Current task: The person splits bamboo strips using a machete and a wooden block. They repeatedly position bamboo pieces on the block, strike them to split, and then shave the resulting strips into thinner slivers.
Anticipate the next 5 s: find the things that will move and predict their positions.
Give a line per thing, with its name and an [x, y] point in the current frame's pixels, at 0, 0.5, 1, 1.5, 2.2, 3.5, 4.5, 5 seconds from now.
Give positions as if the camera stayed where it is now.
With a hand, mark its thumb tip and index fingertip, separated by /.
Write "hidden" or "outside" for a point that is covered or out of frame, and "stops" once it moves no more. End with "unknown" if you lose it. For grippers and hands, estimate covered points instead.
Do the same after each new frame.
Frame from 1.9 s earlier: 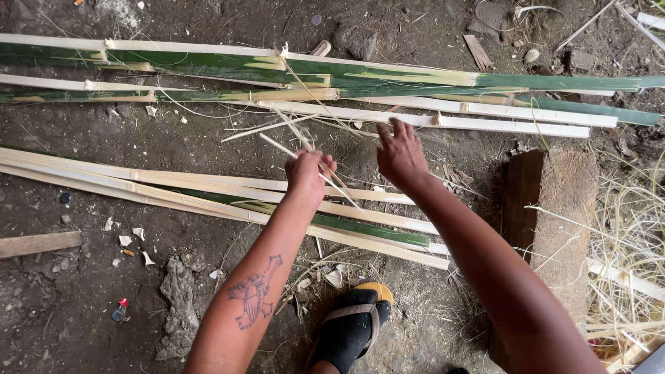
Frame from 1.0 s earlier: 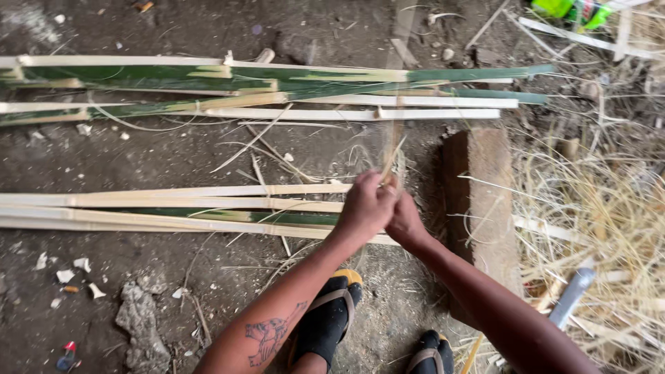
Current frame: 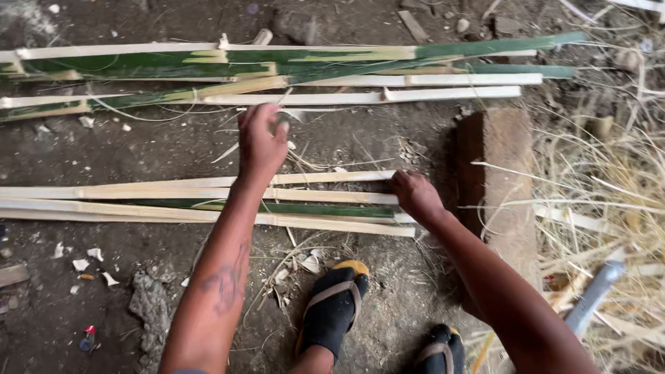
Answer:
long bamboo strip: [203, 92] [203, 92] [203, 92] [203, 92] [203, 92] [203, 92] [331, 162] [595, 369]
bunch of thin curled bamboo shavings: [283, 140] [283, 140] [257, 114] [260, 133] [520, 231] hidden hidden hidden
left hand: [283, 129]/[273, 117] [267, 161]/[256, 117] [256, 137]/[251, 128] [267, 150]/[259, 153] [473, 229]/[465, 226] [385, 224]/[388, 222] [300, 160]/[317, 153] [495, 365]/[502, 330]
right hand: [394, 186]/[397, 182] [360, 184]/[360, 185] [367, 192]/[368, 194] [379, 190]/[380, 188] [512, 237]/[481, 237] [526, 343]/[521, 329] [360, 248]/[359, 239] [471, 323]/[464, 314]

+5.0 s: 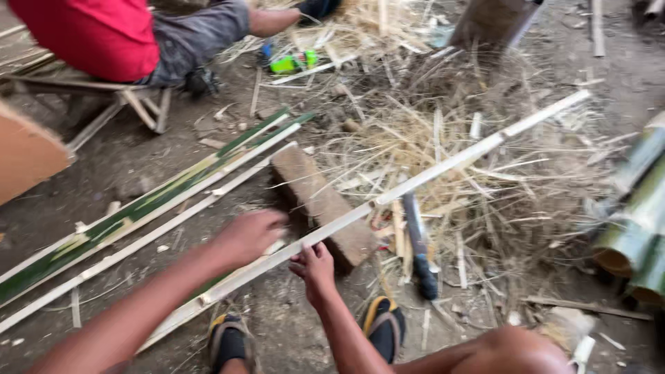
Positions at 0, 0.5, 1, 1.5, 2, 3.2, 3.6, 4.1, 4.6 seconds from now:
long bamboo strip: [353, 216] [418, 178] [353, 195] [380, 194] [396, 196] [405, 173] [401, 177] stops
machete with dark handle: [418, 239] [418, 239] [417, 229] [397, 240] [346, 245] [316, 223] [314, 227] [295, 236] [260, 236]
left hand: [281, 232]/[283, 219] [244, 252]/[242, 233] [223, 256]/[213, 224] [347, 222]/[342, 190] [223, 280]/[215, 270] [349, 200]/[352, 185] [348, 199]/[351, 189] [346, 201]/[351, 190] [353, 196]/[354, 187]
right hand: [308, 246]/[305, 247] [427, 195]/[429, 191] [417, 277]/[433, 268] [372, 269]/[379, 274] [332, 285]/[340, 281] [310, 263]/[315, 253] [314, 266]/[318, 257] [302, 279]/[304, 277] [254, 263]/[270, 258]

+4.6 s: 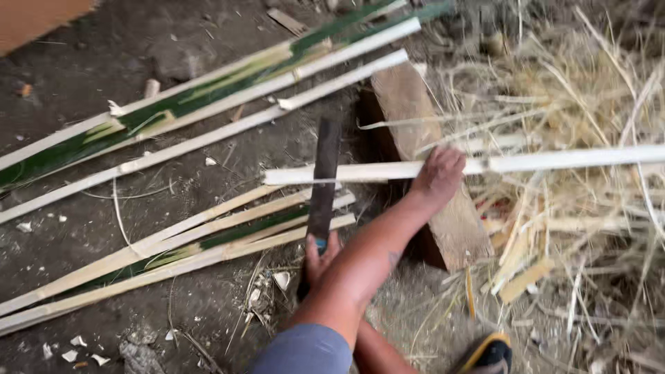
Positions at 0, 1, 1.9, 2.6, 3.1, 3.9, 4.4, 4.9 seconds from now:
machete with dark handle: [323, 195] [383, 190] [389, 181] [318, 187] [345, 177] [345, 182] [392, 179] [330, 176]
left hand: [459, 168]/[465, 155] [449, 159]/[462, 158] [448, 153]/[452, 162] [447, 153]/[453, 158] [449, 163]/[448, 171] [456, 163]/[450, 169] [453, 157]/[452, 173] [450, 154]/[451, 170]
right hand: [313, 235]/[332, 230] [349, 237]/[356, 235] [376, 243]/[379, 236] [319, 235]/[327, 233] [334, 232]/[342, 235] [315, 230]/[324, 233] [338, 230]/[345, 231] [313, 218]/[320, 221]

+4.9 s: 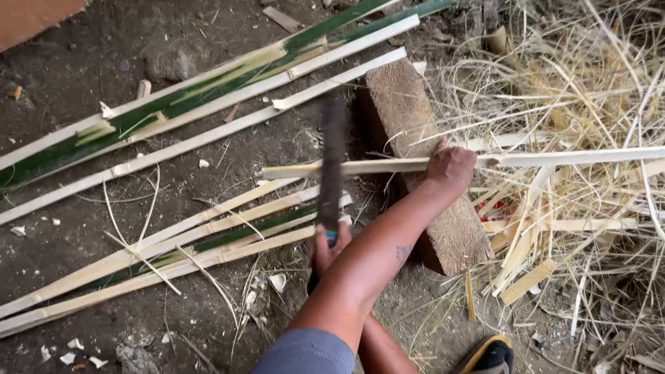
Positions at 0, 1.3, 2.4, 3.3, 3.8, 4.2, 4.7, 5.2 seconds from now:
long bamboo strip: [561, 158] [568, 143] [581, 137] outside outside outside [638, 192] [618, 193]
machete with dark handle: [330, 182] [291, 180] [364, 173] [470, 230] [463, 252] [485, 255] [441, 261] [458, 254]
left hand: [455, 154]/[457, 171] [466, 163]/[464, 163] [468, 161]/[469, 168] [329, 213]/[318, 211] [342, 226]/[336, 226] [359, 245]/[351, 232] [345, 239]/[338, 230] [338, 244]/[334, 238]
right hand: [314, 226]/[321, 228] [304, 235]/[316, 232] [347, 225]/[358, 225] [451, 294]/[476, 271] [444, 320]/[480, 303] [466, 313]/[486, 320] [434, 318]/[465, 311] [453, 306]/[475, 306]

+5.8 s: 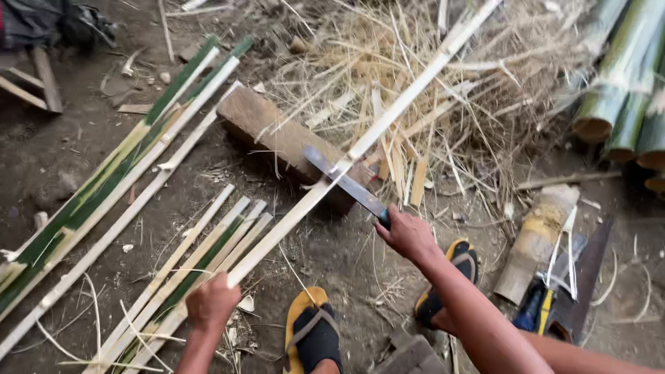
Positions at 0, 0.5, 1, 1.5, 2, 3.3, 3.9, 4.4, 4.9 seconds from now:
long bamboo strip: [395, 110] [390, 101] [389, 113] [374, 112] [369, 130] [374, 136] [363, 150] [332, 176] [304, 193]
machete with dark handle: [353, 189] [332, 189] [297, 233] [340, 186] [349, 181] [298, 256] [353, 183] [322, 206] [355, 176]
left hand: [233, 281]/[227, 281] [218, 284]/[212, 287] [220, 294]/[214, 294] [224, 283]/[210, 278] [198, 315]/[191, 313] [218, 282]/[215, 286] [197, 297]/[192, 311] [218, 276]/[218, 288] [181, 313]/[175, 315]
right hand: [370, 229]/[389, 222] [347, 236]/[364, 228] [331, 267]/[344, 250] [361, 235]/[378, 223] [364, 213]/[384, 210] [345, 263]/[355, 252] [375, 211]/[394, 206] [356, 234]/[366, 227] [368, 221]/[383, 218]

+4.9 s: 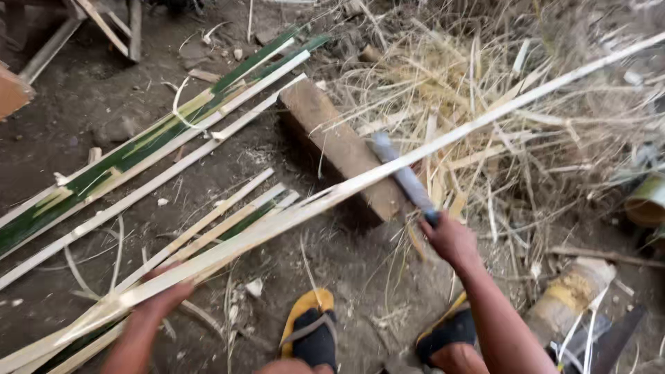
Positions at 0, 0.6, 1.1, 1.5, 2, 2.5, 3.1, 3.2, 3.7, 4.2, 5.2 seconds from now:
long bamboo strip: [348, 188] [319, 188] [311, 198] [307, 214] [299, 217] [308, 217] [288, 229] [281, 222] [304, 220] [290, 226] [282, 246]
machete with dark handle: [409, 183] [408, 176] [393, 183] [342, 224] [316, 246] [386, 197] [328, 245] [417, 177] [333, 242] [374, 210] [408, 207]
left hand: [208, 267]/[203, 268] [250, 227]/[249, 224] [218, 250]/[213, 244] [276, 236]/[268, 220] [254, 252]/[248, 240] [297, 232]/[284, 219] [246, 259]/[241, 260] [218, 270]/[213, 262] [282, 235]/[280, 239] [261, 251]/[256, 260] [242, 264]/[236, 267]
right hand: [413, 230]/[426, 231] [412, 219]/[429, 222] [400, 223]/[419, 224] [359, 263]/[376, 258] [355, 276]/[372, 263] [382, 239]/[400, 245] [367, 268]/[381, 259] [414, 224]/[429, 227] [371, 263]/[386, 254] [400, 251]/[413, 248] [409, 237]/[425, 240]

